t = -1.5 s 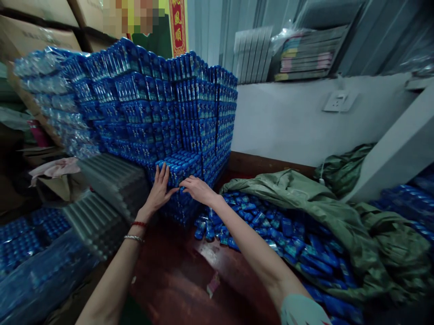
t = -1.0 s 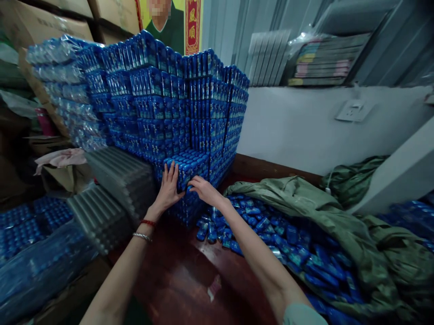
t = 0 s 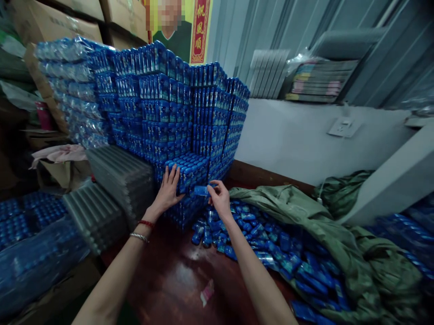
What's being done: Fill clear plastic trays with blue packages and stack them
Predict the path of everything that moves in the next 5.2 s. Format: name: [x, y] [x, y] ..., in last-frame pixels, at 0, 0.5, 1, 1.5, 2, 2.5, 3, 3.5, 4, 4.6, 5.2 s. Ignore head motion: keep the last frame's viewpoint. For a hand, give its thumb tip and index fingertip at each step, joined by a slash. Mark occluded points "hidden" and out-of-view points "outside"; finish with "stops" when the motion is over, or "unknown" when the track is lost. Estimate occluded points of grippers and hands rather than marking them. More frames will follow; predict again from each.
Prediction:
blue package: [201, 190] [192, 194] [188, 192] [188, 192] [188, 191] hidden hidden hidden hidden hidden hidden
left hand: [185, 192]/[179, 168] [181, 193]/[179, 168] [182, 193]/[179, 168] [184, 195]/[179, 168] [184, 193]/[179, 168] [182, 188]/[176, 166] [189, 186]/[183, 167] [191, 184]/[190, 170] [208, 216]/[218, 206] [247, 230]/[246, 217] [256, 259]/[257, 247]
right hand: [207, 185]/[207, 184] [189, 197]/[191, 188] [186, 195]/[188, 192] [186, 195]/[187, 194] [189, 190]/[183, 189] [190, 204]/[185, 187] [193, 217]/[189, 195] [220, 261]/[211, 247] outside/[223, 309] [284, 255]/[288, 248] [264, 271]/[262, 260]

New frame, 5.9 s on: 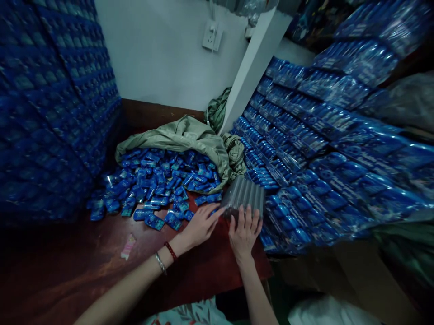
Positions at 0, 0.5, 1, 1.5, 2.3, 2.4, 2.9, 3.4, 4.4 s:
clear plastic tray: hidden hidden hidden [182, 258] [115, 282] stops
blue package: hidden hidden hidden hidden [144, 231] [144, 232] [119, 233] [114, 264] [138, 240]
blue package: hidden hidden hidden hidden [161, 224] [166, 222] [124, 252] [133, 249] [142, 239]
left hand: [216, 222]/[225, 210] [217, 223]/[225, 214] [226, 197]/[244, 189] [160, 212]/[163, 198] [149, 233]/[152, 218] [146, 236]/[152, 222] [127, 232]/[132, 223] [118, 270]/[125, 258] [148, 243]/[150, 234]
right hand: [234, 218]/[239, 207] [237, 198]/[243, 194] [243, 213]/[245, 209] [206, 239]/[210, 230] [171, 229]/[166, 220] [176, 228]/[172, 218] [144, 248]/[138, 244] [150, 250]/[139, 249] [161, 240]/[152, 232]

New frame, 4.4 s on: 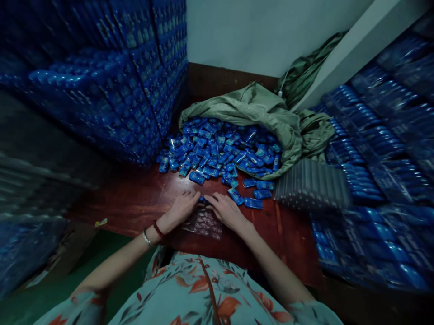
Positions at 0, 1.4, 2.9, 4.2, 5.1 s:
blue package: [199, 198] [202, 188] stops
blue package: [207, 199] [211, 191] stops
blue package: hidden [189, 209] [197, 195] [199, 192] [199, 192]
blue package: hidden [218, 216] [209, 198] stops
blue package: hidden hidden hidden [208, 176] [193, 201]
blue package: [253, 203] [253, 203] [253, 203] [246, 203] [208, 201]
left hand: [199, 203]/[201, 196] [192, 219]/[191, 204] [190, 202]/[201, 191] [205, 172]/[214, 166] [187, 208]/[197, 202]
right hand: [211, 204]/[204, 195] [216, 226]/[215, 212] [207, 204]/[211, 199] [241, 208]/[240, 200] [213, 209]/[205, 203]

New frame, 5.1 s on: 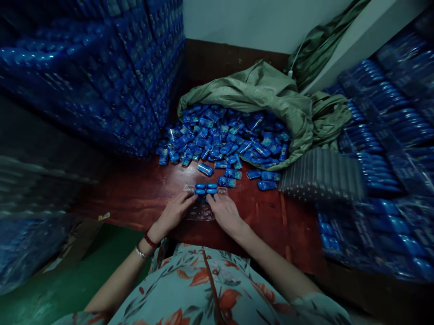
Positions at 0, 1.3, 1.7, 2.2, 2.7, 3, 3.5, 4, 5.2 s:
blue package: [205, 169] [205, 169] [206, 172] [173, 183] [196, 198] [198, 197] [197, 194] [193, 195] [193, 195]
blue package: [227, 182] [227, 182] [222, 181] [222, 208] [211, 202] [210, 200] [209, 194] [205, 196] [205, 196]
blue package: hidden hidden hidden hidden hidden hidden hidden [179, 148] [193, 200]
blue package: hidden hidden hidden hidden hidden hidden [235, 174] [229, 172] [204, 200]
left hand: [189, 202]/[199, 196] [197, 199]/[206, 196] [203, 171]/[210, 168] [174, 186]/[175, 178] [192, 201]/[200, 198] [200, 206]/[206, 203] [196, 203]/[204, 198] [190, 158]/[188, 150] [191, 209]/[199, 205]
right hand: [215, 202]/[208, 196] [221, 198]/[210, 191] [226, 183]/[221, 175] [227, 209]/[226, 204] [215, 205]/[211, 204] [209, 204]/[206, 203] [207, 199]/[205, 197] [230, 177]/[229, 168] [205, 207]/[199, 205]

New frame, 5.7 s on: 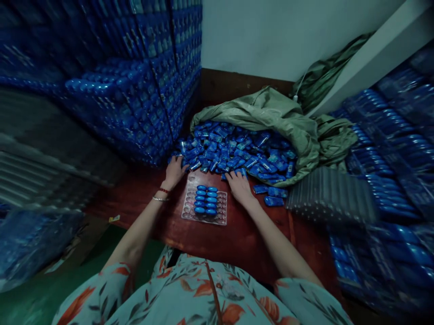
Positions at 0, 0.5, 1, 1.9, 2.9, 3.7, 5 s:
blue package: [178, 159] [178, 195] [198, 218] [202, 213] stops
blue package: [234, 174] [244, 215] [214, 219] [216, 218] [214, 213] stops
blue package: hidden hidden hidden [171, 170] [171, 166] [190, 181] [194, 184]
blue package: hidden hidden hidden [243, 178] [244, 174] [236, 185] [225, 184]
left hand: [187, 164]/[183, 156] [178, 199]/[175, 191] [190, 224]/[199, 216] [197, 216]/[203, 205] [177, 170]/[174, 165] [191, 184]/[195, 179] [192, 187]/[199, 187]
right hand: [235, 181]/[227, 173] [244, 221]/[244, 212] [221, 224]/[211, 218] [222, 222]/[216, 215] [246, 177]/[247, 173] [237, 187]/[240, 180] [229, 188]/[224, 187]

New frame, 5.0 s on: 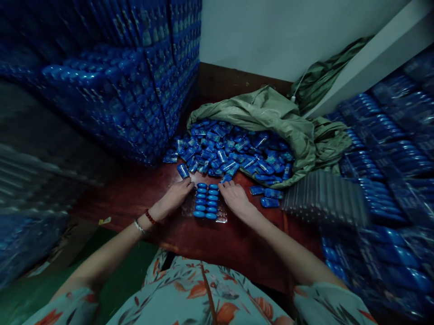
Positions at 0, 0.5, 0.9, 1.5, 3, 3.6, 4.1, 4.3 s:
blue package: [183, 171] [183, 171] [177, 180] [188, 194] [189, 189] stops
blue package: hidden hidden [235, 193] [224, 198] [222, 195] stops
blue package: hidden hidden hidden hidden [170, 179] [185, 198] stops
blue package: hidden hidden hidden hidden [250, 195] [223, 202] stops
left hand: [188, 188]/[195, 189] [186, 172]/[186, 166] [181, 181]/[176, 174] [182, 198]/[189, 192] [170, 179]/[168, 173] [182, 203]/[191, 198] [185, 199]/[194, 194] [189, 191]/[195, 186]
right hand: [226, 189]/[220, 188] [239, 185]/[227, 179] [237, 194]/[233, 187] [226, 200]/[221, 194] [249, 196]/[250, 191] [232, 208]/[219, 200] [226, 205]/[216, 197] [228, 191]/[219, 185]

